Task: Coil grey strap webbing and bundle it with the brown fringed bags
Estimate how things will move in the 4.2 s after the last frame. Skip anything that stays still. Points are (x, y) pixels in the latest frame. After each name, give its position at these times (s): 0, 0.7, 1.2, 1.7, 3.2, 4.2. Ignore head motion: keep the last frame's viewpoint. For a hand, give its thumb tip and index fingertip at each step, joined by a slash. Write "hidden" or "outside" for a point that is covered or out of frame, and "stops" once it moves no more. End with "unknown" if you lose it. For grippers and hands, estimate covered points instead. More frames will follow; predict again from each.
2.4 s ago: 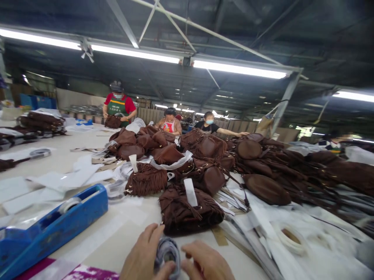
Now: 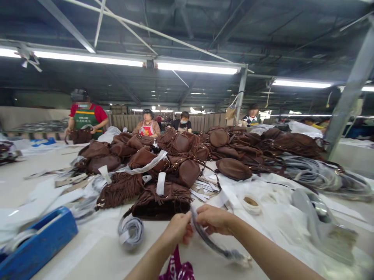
grey wrapped strap with clasp: (210, 241) (229, 240) (230, 243) (234, 213) (188, 215) (180, 203)
left hand: (195, 212)/(194, 225) (202, 214)/(203, 214) (209, 218)/(210, 222) (207, 217)/(204, 224) (186, 213)/(188, 217) (176, 206)/(182, 207)
right hand: (197, 226)/(195, 222) (247, 272)/(248, 272) (238, 248)/(239, 271) (237, 218)/(229, 214) (189, 228)/(180, 216) (215, 229)/(208, 220)

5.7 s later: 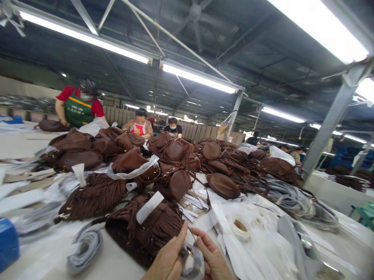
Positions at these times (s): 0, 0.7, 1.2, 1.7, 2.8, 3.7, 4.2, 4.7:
grey wrapped strap with clasp: (192, 262) (190, 259) (184, 244) (194, 271) outside outside outside outside
brown paper strip: (192, 233) (196, 236) (198, 200) hidden hidden hidden hidden hidden
brown and white paper band: hidden hidden hidden (204, 260) outside outside outside outside
left hand: (181, 257)/(184, 224) (183, 256)/(191, 243) (178, 244)/(184, 226) (181, 274)/(194, 242) outside outside outside outside
right hand: (198, 238)/(190, 233) (195, 240)/(190, 243) (200, 202)/(204, 206) (205, 261)/(208, 265) outside outside outside outside

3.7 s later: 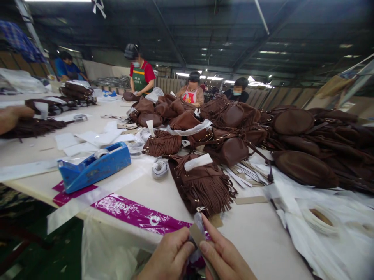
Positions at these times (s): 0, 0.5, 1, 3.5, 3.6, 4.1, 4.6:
grey wrapped strap with clasp: (198, 233) (187, 233) (183, 232) (182, 226) (181, 228) (179, 228) (178, 232)
brown and white paper band: (200, 241) (215, 235) (196, 260) (191, 240) (190, 238) (181, 228) (180, 231)
left hand: (197, 242)/(198, 251) (188, 230)/(185, 244) (183, 226)/(179, 233) (177, 232)/(178, 224) (177, 237)/(182, 228) (173, 239)/(177, 233) (173, 243)/(175, 242)
right hand: (198, 238)/(197, 216) (210, 238)/(204, 230) (190, 249)/(196, 267) (190, 236)/(185, 238) (187, 232)/(184, 237) (179, 226)/(181, 231) (182, 226)/(171, 213)

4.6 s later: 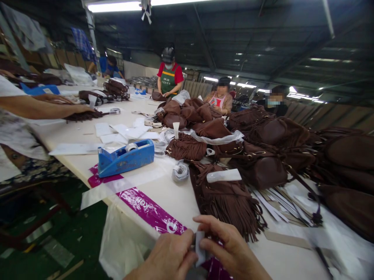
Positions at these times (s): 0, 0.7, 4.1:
grey wrapped strap with clasp: (198, 247) (193, 244) (230, 239)
brown and white paper band: (200, 247) (194, 245) (227, 241)
left hand: (191, 257)/(192, 256) (190, 243)/(192, 251) (230, 241)/(217, 248)
right hand: (203, 242)/(193, 224) (197, 232)/(197, 242) outside

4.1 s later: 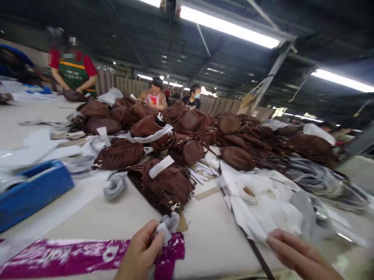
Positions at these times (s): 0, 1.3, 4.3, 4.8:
grey wrapped strap with clasp: (167, 229) (167, 235) (161, 236) (162, 234)
brown and white paper band: (164, 233) (163, 240) (161, 246) (162, 245)
left hand: (164, 232)/(158, 246) (168, 235)/(168, 246) (147, 253)/(158, 251) (156, 242)/(157, 248)
right hand: (248, 242)/(251, 254) (163, 243)/(167, 236) unknown

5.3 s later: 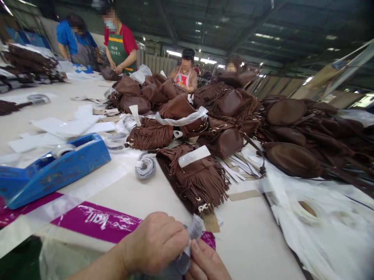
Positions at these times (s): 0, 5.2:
grey wrapped strap: (115, 141) (192, 184)
right hand: (193, 242)/(188, 255) (175, 184)/(171, 191)

